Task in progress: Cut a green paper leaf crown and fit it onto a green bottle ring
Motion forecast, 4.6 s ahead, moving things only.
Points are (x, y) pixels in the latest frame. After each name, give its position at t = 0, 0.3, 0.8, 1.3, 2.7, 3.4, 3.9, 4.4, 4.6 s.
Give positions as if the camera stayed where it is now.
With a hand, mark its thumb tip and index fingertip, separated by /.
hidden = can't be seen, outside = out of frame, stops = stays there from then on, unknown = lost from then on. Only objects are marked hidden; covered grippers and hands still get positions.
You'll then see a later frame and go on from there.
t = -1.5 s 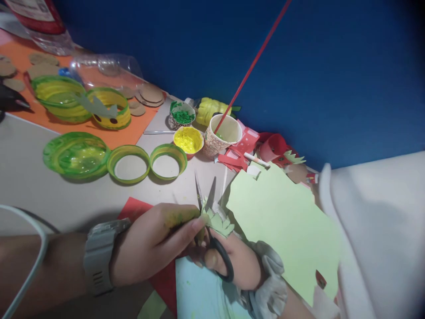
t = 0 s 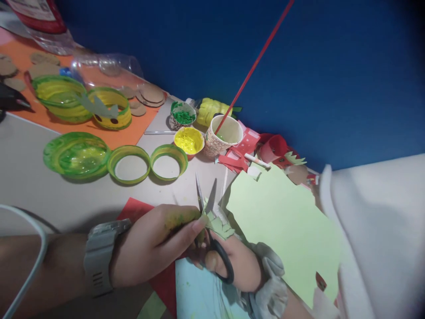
left hand: (204, 219)/(193, 246) (204, 218)/(196, 246) (206, 219)/(195, 251) (208, 218)/(200, 252) (213, 223)/(204, 256) (207, 219)/(198, 249) (205, 220)/(202, 246) (200, 214)/(186, 244) (202, 216)/(188, 244)
right hand: (204, 270)/(190, 263) (204, 271)/(195, 271) (193, 267)/(190, 260) (190, 270)/(187, 253) (193, 263)/(203, 258) (190, 264)/(186, 250) (190, 268)/(196, 256) (192, 273)/(191, 259) (192, 271)/(194, 262)

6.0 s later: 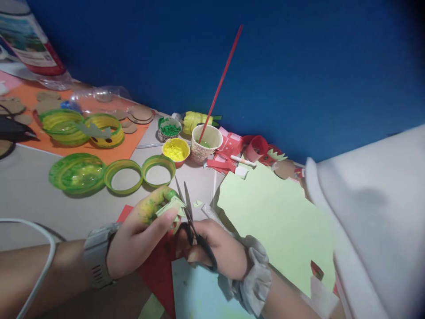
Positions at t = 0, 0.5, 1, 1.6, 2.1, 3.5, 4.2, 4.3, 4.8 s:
left hand: (175, 201)/(175, 217) (182, 207)/(174, 230) (180, 205)/(169, 226) (189, 214)/(180, 242) (181, 213)/(170, 236) (182, 208)/(168, 236) stops
right hand: (186, 262)/(177, 257) (189, 255)/(177, 254) (188, 264)/(174, 254) (192, 271)/(176, 258) (198, 269)/(179, 258) (196, 268)/(180, 260) (192, 268)/(179, 261) stops

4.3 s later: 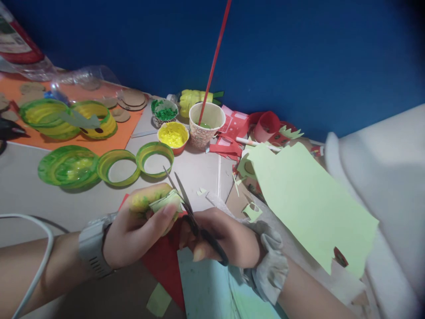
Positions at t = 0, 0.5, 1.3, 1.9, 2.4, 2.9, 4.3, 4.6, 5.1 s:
small green paper leaf crown: (167, 203) (167, 202) (166, 201) (165, 200) (164, 201) (163, 202) (159, 205) (157, 206) (154, 208)
left hand: (177, 198)/(165, 226) (178, 199)/(164, 227) (174, 198)/(167, 222) (171, 195)/(162, 217) (169, 194)/(160, 216) (168, 196)/(162, 219) (167, 200)/(161, 225) (168, 200)/(161, 225) (167, 199)/(169, 220)
right hand: (193, 265)/(183, 252) (191, 266)/(182, 252) (183, 261)/(188, 249) (179, 256)/(187, 249) (179, 251)/(188, 248) (180, 259)/(185, 250) (184, 246)/(189, 247) (178, 250)/(188, 250) (176, 254)/(194, 252)

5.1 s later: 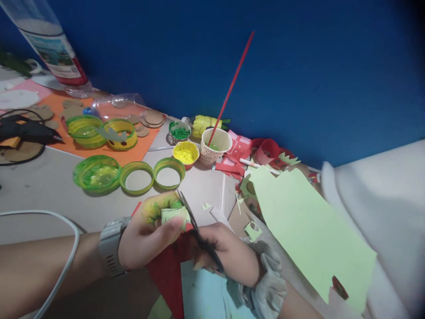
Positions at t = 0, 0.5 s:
right hand: (184, 264)/(199, 265) (194, 260)/(200, 263)

